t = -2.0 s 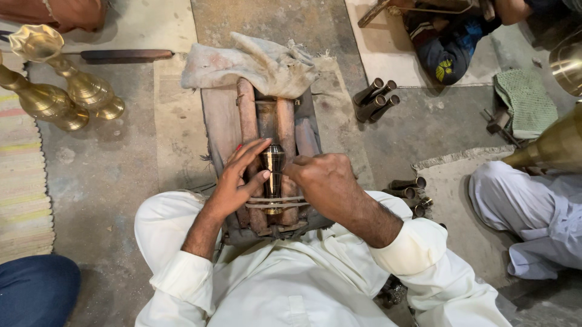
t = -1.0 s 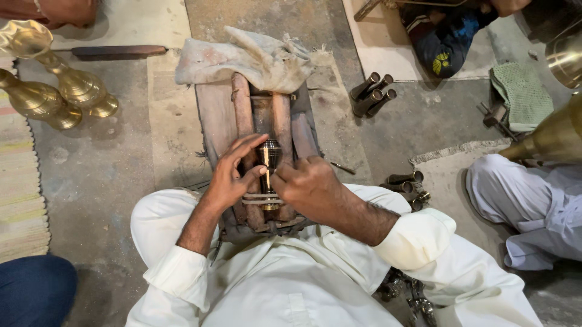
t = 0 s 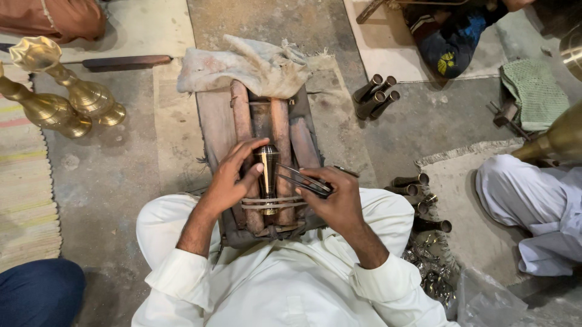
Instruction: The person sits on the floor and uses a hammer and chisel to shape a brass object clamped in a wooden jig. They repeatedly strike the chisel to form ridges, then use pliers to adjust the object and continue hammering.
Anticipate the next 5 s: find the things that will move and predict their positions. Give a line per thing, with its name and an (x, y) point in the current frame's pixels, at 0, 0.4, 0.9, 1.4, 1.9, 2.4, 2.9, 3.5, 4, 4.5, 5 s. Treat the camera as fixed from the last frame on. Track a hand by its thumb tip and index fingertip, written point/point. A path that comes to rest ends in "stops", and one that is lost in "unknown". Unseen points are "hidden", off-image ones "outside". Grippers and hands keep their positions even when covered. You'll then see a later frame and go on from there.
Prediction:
metal dividers (plier-like tool): (306, 182) (301, 181) (290, 192) (281, 196) (270, 199) (268, 201) (270, 202) (271, 200) (275, 198) hidden hidden
left hand: (263, 166)/(266, 138) (265, 178)/(264, 141) (267, 177)/(262, 141) (259, 177)/(257, 144) (260, 180)/(257, 145) (259, 180)/(257, 146) (260, 181)/(259, 146) (262, 181)/(264, 144) (265, 180)/(265, 143) (269, 186)/(268, 141) (271, 183)/(271, 141)
right hand: (300, 190)/(304, 172) (298, 188)/(300, 170) (289, 200)/(296, 182) (282, 211)/(289, 189) (272, 224)/(282, 193) (267, 226)/(281, 192) (270, 224)/(282, 192) (271, 222)/(282, 190) (276, 218)/(285, 192) (290, 210)/(279, 172) (286, 192)/(277, 180)

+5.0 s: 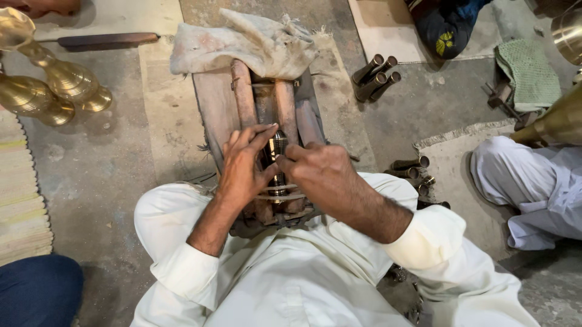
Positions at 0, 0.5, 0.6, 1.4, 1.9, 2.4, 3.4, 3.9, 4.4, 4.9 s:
left hand: (275, 170)/(275, 126) (283, 166)/(271, 122) (284, 166)/(272, 122) (272, 166)/(266, 129) (283, 164)/(268, 130) (280, 165)/(267, 129) (280, 162)/(267, 131) (273, 160)/(266, 130) (264, 158)/(267, 132) (263, 154)/(268, 130)
right hand: (294, 179)/(284, 167) (297, 169)/(293, 165) (298, 169)/(294, 166) (289, 172)/(290, 169) (302, 163)/(289, 157) (306, 172)/(297, 155) (305, 170)/(298, 153) (301, 177)/(300, 158) (287, 191)/(285, 184) (309, 170)/(299, 157)

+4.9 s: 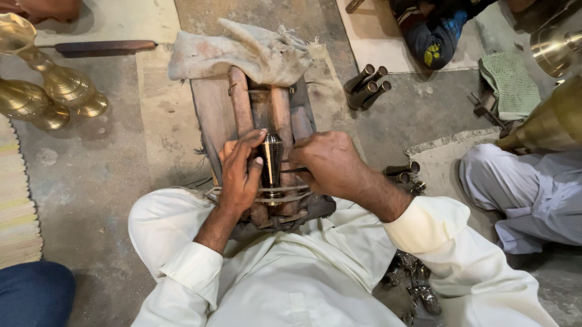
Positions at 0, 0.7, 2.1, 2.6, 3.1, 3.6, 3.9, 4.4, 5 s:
metal dividers (plier-like tool): (294, 167) (302, 165) (302, 169) (301, 169) (301, 148) (326, 150) (321, 156) (324, 155) (328, 161)
thin chisel: hidden hidden hidden hidden hidden hidden hidden (202, 210) (233, 195)
left hand: (258, 158)/(264, 135) (273, 161)/(261, 138) (263, 149)/(260, 136) (262, 149)/(257, 137) (209, 189)/(205, 179) (204, 210)/(199, 202) (216, 244)/(211, 234) (197, 230)/(196, 222) (242, 202)/(235, 186)
right hand: (304, 173)/(295, 161) (302, 177)/(296, 164) (310, 172)/(309, 169) (311, 171)/(310, 164) (307, 164)/(305, 143) (329, 154)/(321, 142) (319, 159)/(319, 148) (324, 163)/(323, 157) (307, 189)/(307, 184)

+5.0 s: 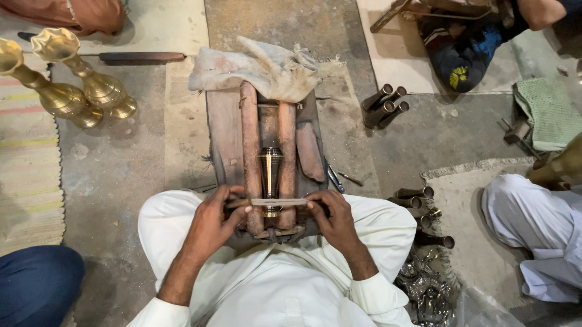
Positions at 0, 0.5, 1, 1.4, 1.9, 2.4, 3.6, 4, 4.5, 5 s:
thin chisel: (236, 203) (190, 189) hidden hidden hidden hidden hidden hidden (208, 193) (191, 191)
looped rope strap: (276, 202) (248, 193) (255, 193) (257, 192) (257, 189) (254, 188) (253, 187) (253, 187) (256, 193) (275, 197)
left hand: (244, 210)/(239, 194) (188, 194)/(190, 180) (211, 175)/(221, 157) (229, 144)/(238, 143) (240, 156)/(240, 157) (240, 166)/(240, 153) (230, 156)/(230, 151) (224, 157)/(215, 150) (228, 187)/(223, 187) (197, 194)/(199, 180)
right hand: (309, 203)/(310, 198) (279, 206)/(290, 178) (274, 211)/(285, 181) (275, 210)/(286, 179) (276, 209)/(287, 179) (277, 210)/(287, 179) (276, 209)/(285, 181) (275, 209)/(283, 183) (276, 210)/(285, 189) (295, 179)/(295, 160)

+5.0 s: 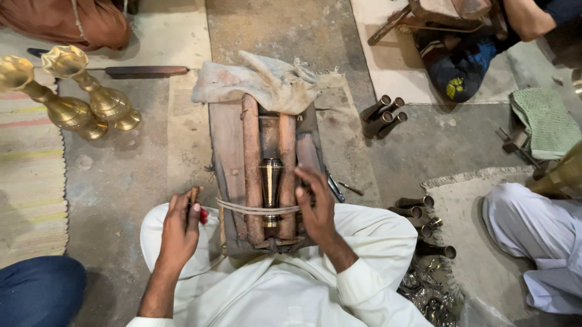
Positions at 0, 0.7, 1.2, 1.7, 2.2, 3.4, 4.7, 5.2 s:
thin chisel: (193, 202) (197, 199) (198, 198) (200, 198) (266, 151) (292, 155) (281, 153) (278, 154)
dark wooden mallet stick: hidden hidden hidden (335, 176) (356, 188) (366, 163) (364, 160) (366, 138)
left hand: (199, 204)/(201, 190) (203, 204)/(200, 188) (208, 206)/(204, 188) (215, 209)/(210, 192) (274, 168)/(268, 151) (289, 167)/(284, 155) (281, 167)/(277, 150) (274, 164)/(272, 151)
right hand: (296, 189)/(295, 170) (265, 167)/(274, 154) (317, 184)/(320, 184) (332, 171)/(321, 174) (350, 195)/(342, 181) (370, 175)/(368, 147) (357, 169)/(367, 148) (363, 147)/(350, 121)

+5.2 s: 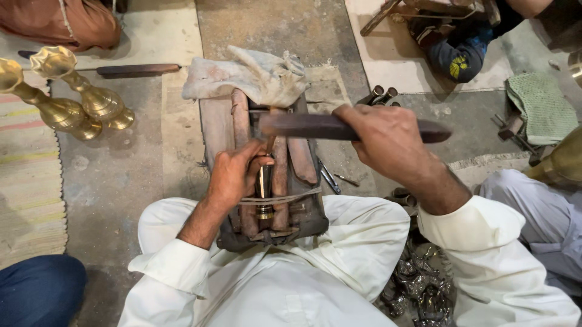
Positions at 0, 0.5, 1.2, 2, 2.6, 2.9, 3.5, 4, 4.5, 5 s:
thin chisel: (269, 147) (251, 149) (232, 156) (198, 166) (244, 149) (257, 148) (254, 151) (250, 154) (256, 153) (271, 153)
dark wooden mallet stick: (355, 128) (330, 114) (319, 126) (267, 152) (320, 151) (335, 148) (331, 120) (325, 109) (331, 125) (356, 132)
left hand: (266, 158)/(263, 144) (263, 161)/(252, 155) (249, 159)/(238, 156) (215, 171)/(204, 161) (256, 161)/(250, 146) (265, 159)/(254, 148) (262, 159)/(251, 153) (262, 162)/(251, 155) (266, 161)/(253, 158) (273, 162)/(267, 148)
right hand: (353, 137)/(338, 111) (333, 117)/(314, 98) (325, 136)/(309, 115) (253, 168)/(269, 144) (315, 165)/(309, 156) (325, 165)/(327, 149) (330, 123)/(314, 103) (320, 108)/(301, 95) (335, 133)/(317, 111) (354, 133)/(341, 116)

